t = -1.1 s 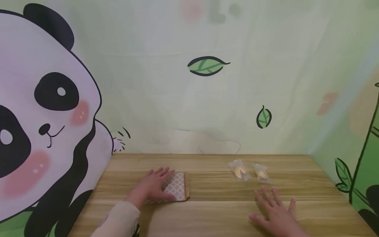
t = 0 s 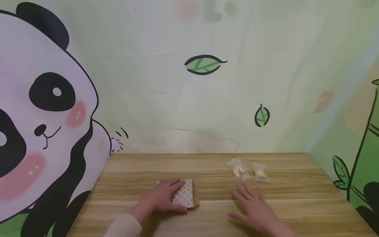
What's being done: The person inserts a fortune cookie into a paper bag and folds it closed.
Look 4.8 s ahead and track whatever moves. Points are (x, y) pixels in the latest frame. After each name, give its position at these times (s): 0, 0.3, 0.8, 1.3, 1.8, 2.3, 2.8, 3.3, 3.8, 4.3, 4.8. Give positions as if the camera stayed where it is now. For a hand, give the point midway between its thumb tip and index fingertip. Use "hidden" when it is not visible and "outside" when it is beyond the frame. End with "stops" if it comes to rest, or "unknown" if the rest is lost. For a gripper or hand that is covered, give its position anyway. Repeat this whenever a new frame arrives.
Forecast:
patterned paper bag: (177, 194) (186, 201) (190, 206) (190, 208) stops
left hand: (184, 189) (192, 194) (197, 199) (197, 201) (199, 202) (200, 199) (199, 199) (200, 201) stops
right hand: (224, 193) (211, 191) (206, 195) (205, 200) (206, 201) (206, 200) (209, 199) (223, 180) (232, 162) (233, 161) (229, 164)

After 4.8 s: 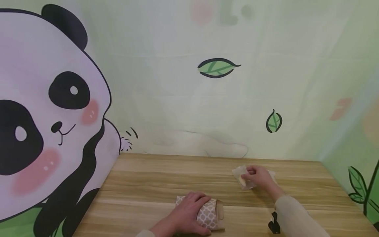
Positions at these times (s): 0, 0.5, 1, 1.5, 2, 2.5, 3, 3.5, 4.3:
wrapped fortune cookie: (244, 178) (228, 193) (223, 203) (224, 207) hidden hidden hidden hidden hidden
left hand: (207, 207) (207, 201) (207, 199) (208, 201) stops
right hand: (237, 168) (226, 182) (222, 192) (223, 196) (218, 195) (223, 194) (260, 175) (267, 170) (260, 171)

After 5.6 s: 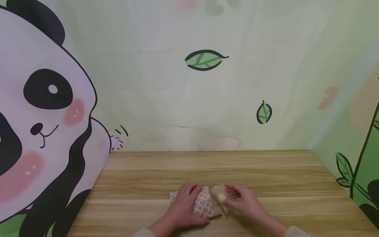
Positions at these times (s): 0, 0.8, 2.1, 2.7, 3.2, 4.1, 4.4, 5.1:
patterned paper bag: (195, 203) (198, 202) (200, 203) (200, 205) (200, 198) (204, 198) (204, 203) (205, 205)
left hand: (203, 196) (205, 196) (207, 196) (207, 198) (205, 190) (206, 185) (201, 174) (200, 175)
right hand: (218, 188) (213, 187) (218, 185) (220, 184) (225, 183) (216, 181) (218, 181) (218, 178)

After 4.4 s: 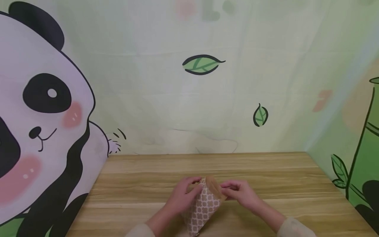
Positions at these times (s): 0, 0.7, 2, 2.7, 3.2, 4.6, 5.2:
patterned paper bag: (202, 205) (203, 208) (213, 206) (212, 200) (212, 199) (214, 204) (214, 206)
left hand: (199, 176) (198, 177) (194, 181) (196, 177) (195, 177) (199, 181) (198, 184)
right hand: (216, 184) (216, 180) (222, 180) (219, 177) (221, 176) (221, 178) (220, 180)

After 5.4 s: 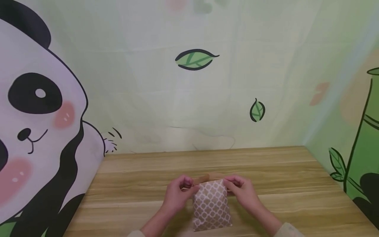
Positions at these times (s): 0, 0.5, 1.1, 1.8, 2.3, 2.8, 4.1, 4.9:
patterned paper bag: (211, 203) (210, 201) (209, 207) (211, 209) (210, 209) (210, 209) stops

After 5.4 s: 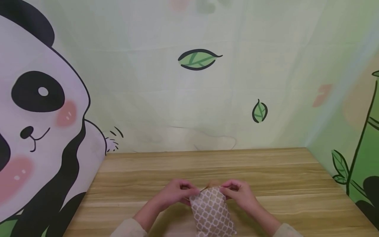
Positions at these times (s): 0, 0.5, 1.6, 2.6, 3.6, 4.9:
right hand: (215, 183) (216, 183) (208, 180) (203, 187) (208, 190) (212, 188)

